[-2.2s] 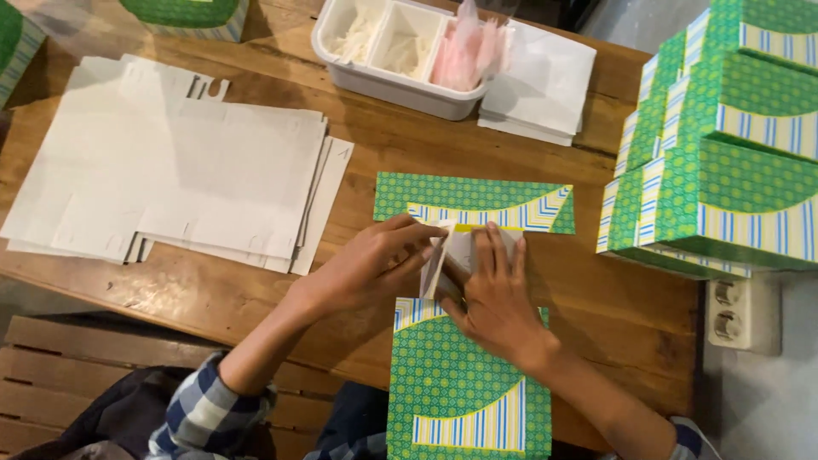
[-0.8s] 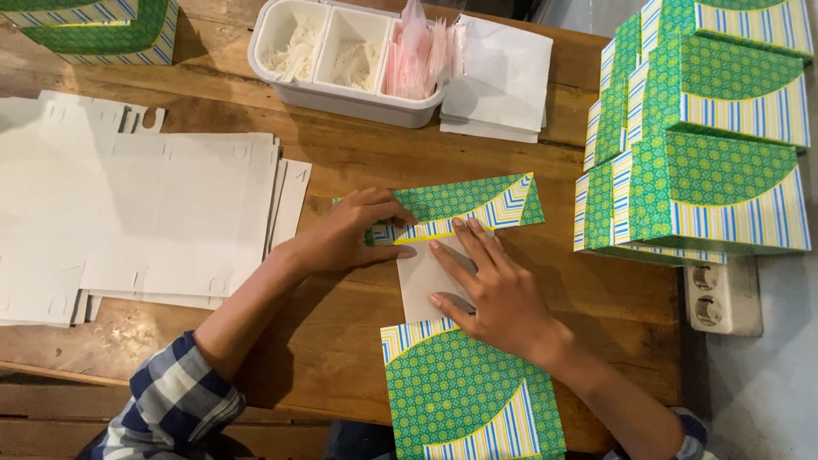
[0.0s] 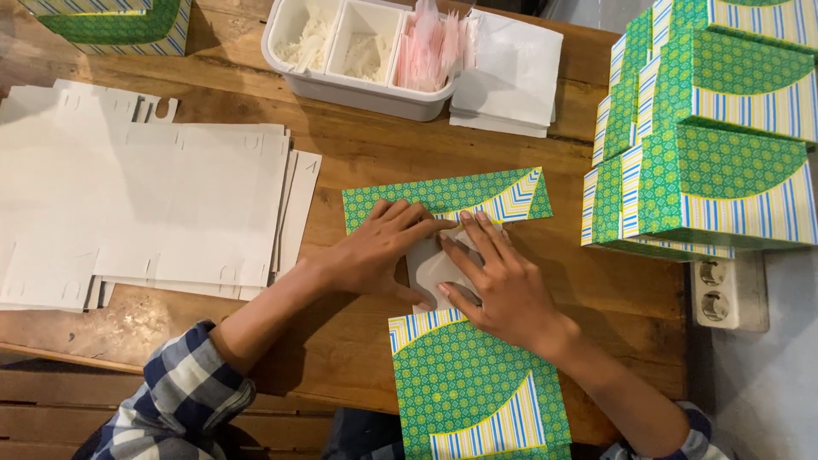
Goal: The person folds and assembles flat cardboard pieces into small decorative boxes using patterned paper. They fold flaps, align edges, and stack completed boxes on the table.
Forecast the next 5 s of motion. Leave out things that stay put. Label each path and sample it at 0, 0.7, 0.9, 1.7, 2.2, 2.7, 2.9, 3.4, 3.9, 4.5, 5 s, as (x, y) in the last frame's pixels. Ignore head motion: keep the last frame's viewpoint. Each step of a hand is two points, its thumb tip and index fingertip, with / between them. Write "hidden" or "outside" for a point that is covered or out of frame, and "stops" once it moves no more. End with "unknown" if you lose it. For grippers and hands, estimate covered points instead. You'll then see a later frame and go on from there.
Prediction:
left hand: (428, 312)/(451, 227) (411, 246)/(410, 188) (412, 248)/(411, 188) (426, 312)/(432, 178) (413, 246)/(417, 174) (424, 305)/(444, 212) (425, 314)/(451, 224) (414, 246)/(424, 192) (415, 260)/(426, 197) (425, 317)/(455, 230) (412, 246)/(429, 200)

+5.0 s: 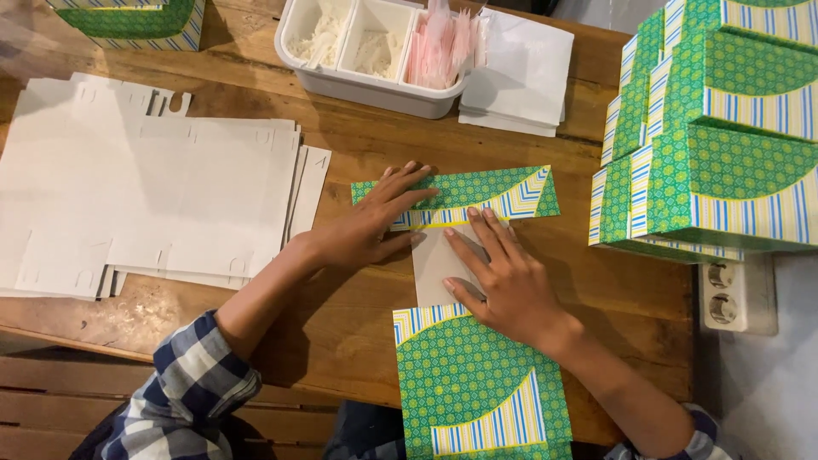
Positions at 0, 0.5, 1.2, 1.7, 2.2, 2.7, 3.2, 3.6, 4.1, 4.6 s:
green patterned cardboard box blank: (470, 314) (471, 315) (471, 315) (471, 316) (469, 317) (463, 324) (452, 349) (472, 271) (444, 287) (446, 285)
left hand: (419, 240)/(436, 195) (421, 252)/(429, 183) (426, 304)/(452, 216) (423, 261)/(435, 195) (421, 276)/(440, 198) (423, 299)/(440, 191) (236, 145)/(314, 82) (373, 208)/(439, 177) (437, 219)/(413, 205) (419, 215)/(383, 187)
right hand: (446, 282)/(446, 232) (446, 282)/(446, 233) (446, 281)/(447, 234) (445, 281)/(445, 232) (445, 281)/(445, 235) (427, 264)/(455, 245) (496, 304)/(480, 272) (621, 248)/(605, 222) (553, 257)/(551, 247) (542, 253)/(542, 261)

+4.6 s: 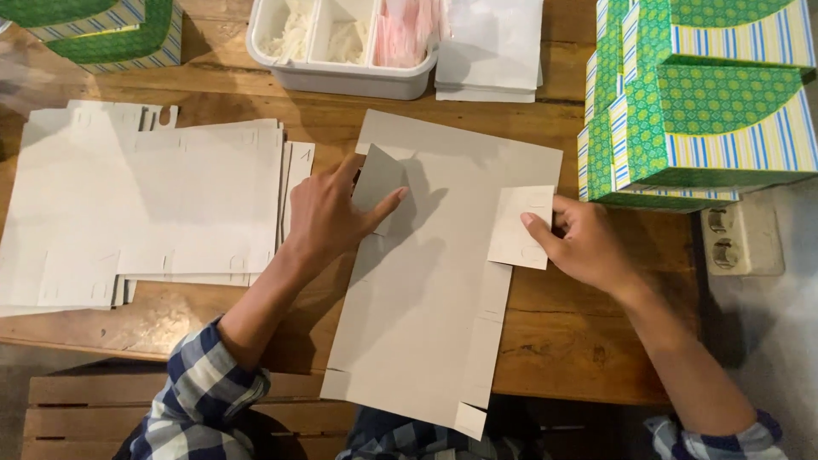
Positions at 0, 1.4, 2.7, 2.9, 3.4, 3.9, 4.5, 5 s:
green patterned cardboard box blank: (437, 262) (430, 263) (398, 249) (407, 250) (405, 262) (413, 255) (409, 256) (404, 247)
left hand: (402, 195)/(365, 173) (430, 248)/(427, 190) (358, 151)/(384, 143) (401, 147)/(426, 131) (471, 348)/(483, 236) (481, 345)/(495, 229) (478, 344)/(493, 228) (462, 238)/(456, 175)
right hand: (530, 220)/(532, 228) (470, 246)/(471, 194) (495, 322)/(486, 328) (483, 336)/(474, 343) (529, 301)/(529, 280) (546, 272)/(553, 254) (545, 267)/(553, 252) (549, 275)/(550, 254)

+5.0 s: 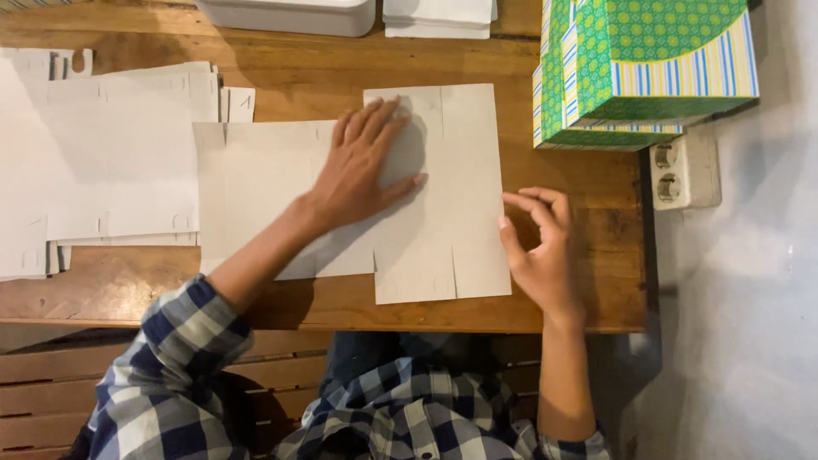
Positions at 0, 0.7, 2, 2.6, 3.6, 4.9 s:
green patterned cardboard box blank: (360, 197) (379, 208) (363, 199) (354, 199) (350, 205) (347, 209)
left hand: (420, 186)/(410, 119) (428, 119)/(424, 109) (442, 262)/(456, 181) (399, 209)/(408, 106) (442, 259)/(441, 152) (423, 291)/(437, 154)
right hand: (504, 217)/(505, 196) (519, 218)/(533, 184) (504, 219)/(486, 193) (425, 256)/(428, 201) (440, 162)/(451, 110) (417, 265)/(437, 205)

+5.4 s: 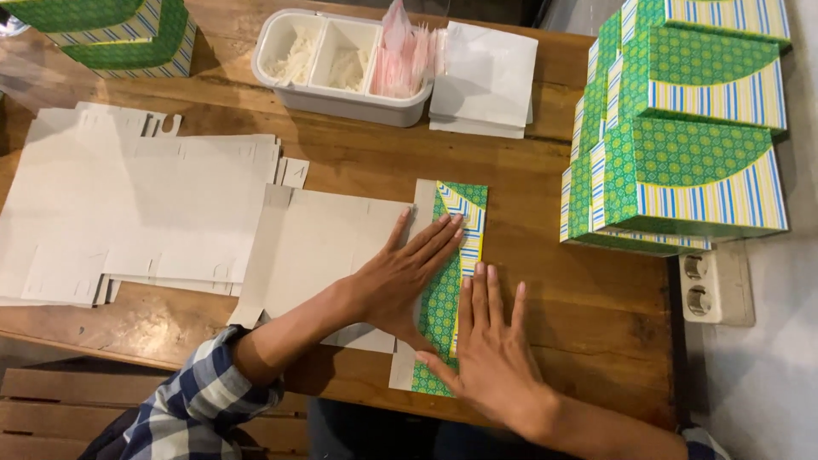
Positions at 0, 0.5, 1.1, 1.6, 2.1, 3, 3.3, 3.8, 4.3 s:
right hand: (415, 354)/(466, 276) (451, 274)/(476, 218) (436, 324)/(468, 268) (428, 414)/(464, 348) (424, 375)/(467, 308) (427, 322)/(473, 255) (428, 310)/(471, 245) (450, 273)/(482, 214) (442, 290)/(469, 234)

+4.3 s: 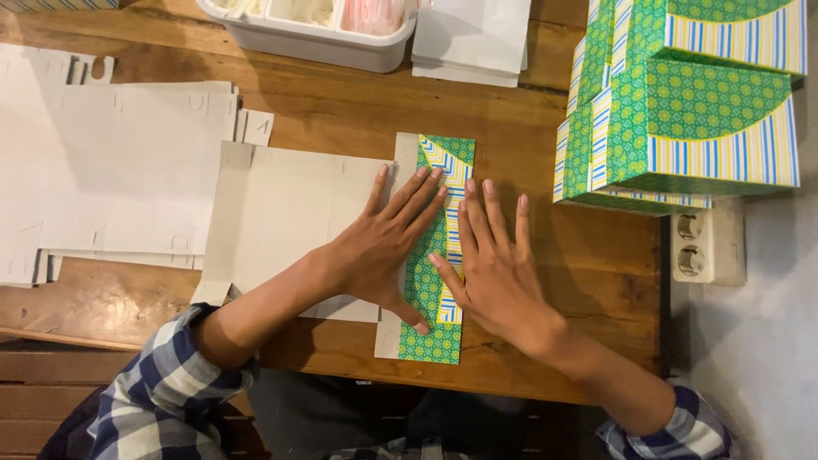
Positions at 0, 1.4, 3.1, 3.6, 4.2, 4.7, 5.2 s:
green patterned cardboard box blank: (350, 240) (347, 248) (409, 244) (442, 224) (457, 239) (411, 267) (406, 290)
left hand: (427, 337)/(446, 191) (423, 337)/(445, 190) (168, 435)/(175, 306) unknown
right hand: (430, 258)/(458, 196) (441, 249)/(463, 193) (572, 291)/(580, 283) (583, 269)/(649, 224) (582, 271)/(610, 228) (523, 273)/(541, 257) (520, 306)/(528, 271)

